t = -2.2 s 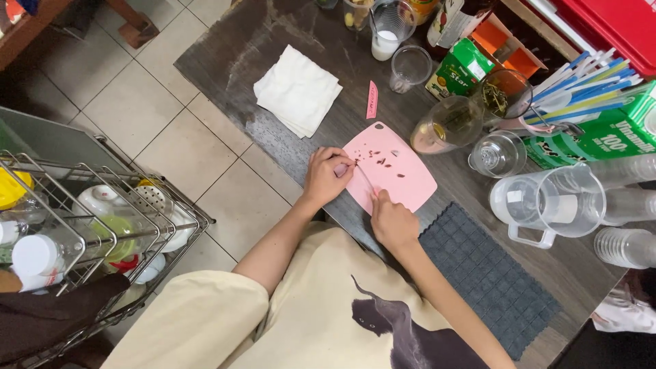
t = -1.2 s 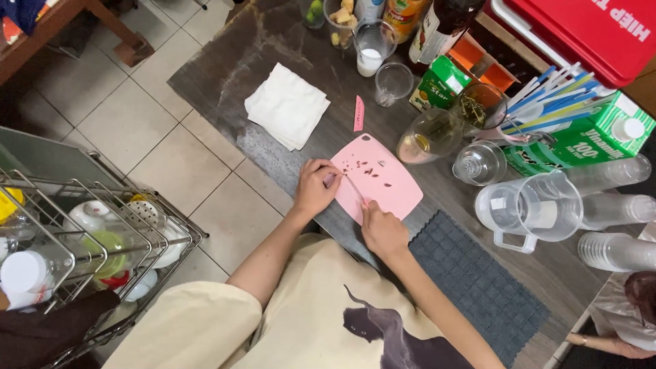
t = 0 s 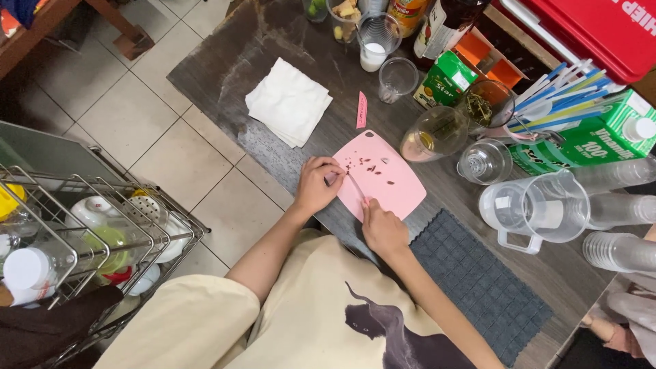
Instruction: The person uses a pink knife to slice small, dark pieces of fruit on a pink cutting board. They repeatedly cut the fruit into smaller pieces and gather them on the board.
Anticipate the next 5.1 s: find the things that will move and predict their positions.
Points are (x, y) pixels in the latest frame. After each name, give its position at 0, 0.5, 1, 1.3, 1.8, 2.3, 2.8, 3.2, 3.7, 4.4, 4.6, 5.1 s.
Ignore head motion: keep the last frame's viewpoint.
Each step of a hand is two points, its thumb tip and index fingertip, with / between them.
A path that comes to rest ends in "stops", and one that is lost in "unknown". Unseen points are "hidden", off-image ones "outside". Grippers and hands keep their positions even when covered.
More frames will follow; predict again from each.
small pink knife: (362, 195) (364, 196) (362, 198) (370, 196) (363, 196) (363, 197) (364, 197) (363, 197) (361, 199) (371, 200) (376, 198) (366, 203)
right hand: (363, 205)/(368, 217) (365, 205)/(371, 216) (364, 208)/(368, 220) (371, 208)/(376, 219) (367, 209)/(372, 217) (366, 208)/(372, 217) (366, 209)/(371, 218) (365, 208)/(372, 216) (366, 209)/(371, 217) (372, 206)/(373, 214) (377, 206)/(377, 217) (367, 211)/(371, 221)

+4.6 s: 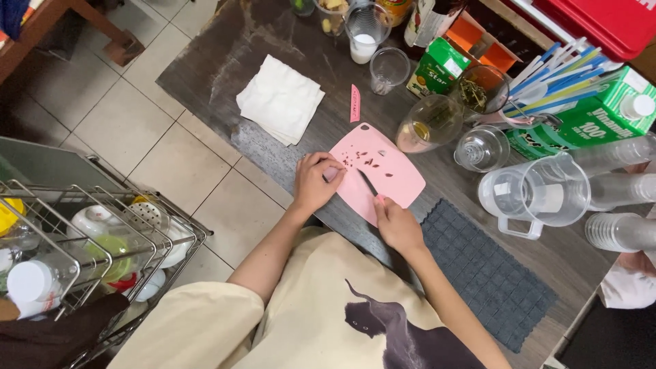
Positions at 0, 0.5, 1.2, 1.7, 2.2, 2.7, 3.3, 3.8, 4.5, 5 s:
small pink knife: (374, 192) (364, 197) (378, 196) (371, 186) (363, 195) (361, 191) (357, 191) (358, 188) (362, 194) (358, 194)
left hand: (341, 174)/(340, 170) (341, 169)/(342, 165) (362, 166)/(363, 163) (339, 174)/(339, 171) (338, 177)/(337, 172) (335, 175)/(334, 173) (337, 173)/(335, 170) (337, 172)/(335, 169) (336, 173)/(334, 171) (339, 179)/(336, 175)
right hand: (375, 199)/(376, 210) (365, 205)/(370, 215) (375, 204)/(378, 209) (374, 198)/(379, 203) (365, 204)/(373, 212) stops

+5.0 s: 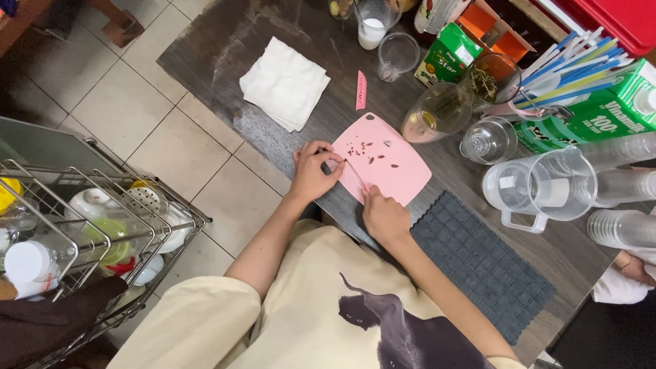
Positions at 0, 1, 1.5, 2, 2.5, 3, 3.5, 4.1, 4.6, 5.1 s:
small pink knife: (362, 183) (363, 183) (363, 186) (365, 187) (365, 184) (368, 188) (360, 185) (373, 183) (379, 187) (366, 190)
left hand: (342, 167)/(340, 164) (341, 164)/(338, 163) (341, 165)/(338, 163) (340, 165)/(337, 165) (341, 167)/(337, 165) (341, 165)/(337, 164) (341, 166)/(338, 165) (341, 164)/(337, 163) (348, 150)/(358, 143) (368, 142)/(372, 138)
right hand: (364, 193)/(372, 202) (365, 193)/(374, 203) (367, 197)/(374, 207) (367, 196)/(375, 206) (366, 193)/(374, 203) (370, 198)/(378, 207) (363, 195)/(371, 203) (374, 194)/(383, 204) (379, 197)/(385, 206) (368, 200)/(374, 208)

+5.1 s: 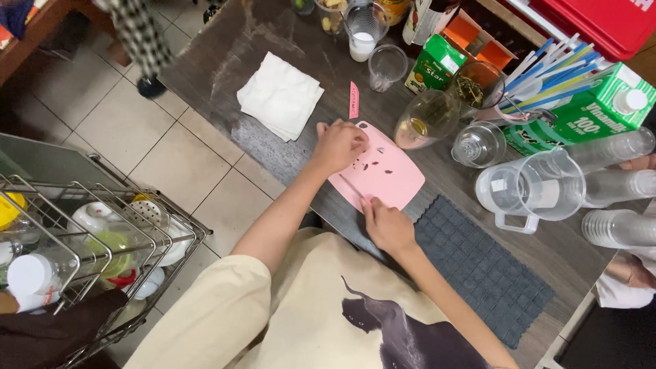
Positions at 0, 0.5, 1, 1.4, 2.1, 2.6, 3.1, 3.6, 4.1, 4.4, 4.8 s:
small pink knife: (361, 196) (373, 183) (363, 182) (367, 184) (363, 186) (365, 194) (360, 190) (359, 187) (358, 190) (356, 190) (362, 193)
small dark fruit piece: hidden (361, 139) (338, 160) (342, 163) stops
left hand: (362, 149)/(366, 145) (363, 140)/(362, 138) (335, 163)/(335, 163) (342, 165)/(342, 164) (343, 169)/(341, 168) stops
right hand: (362, 205)/(369, 214) (375, 191)/(380, 203) (365, 189)/(371, 199) (370, 197)/(374, 200) (369, 200)/(372, 201) (367, 204)/(373, 213) (362, 200)/(364, 204) (360, 195)/(366, 206) (360, 198)/(365, 208) (358, 200)/(364, 207) (364, 202)/(372, 211)

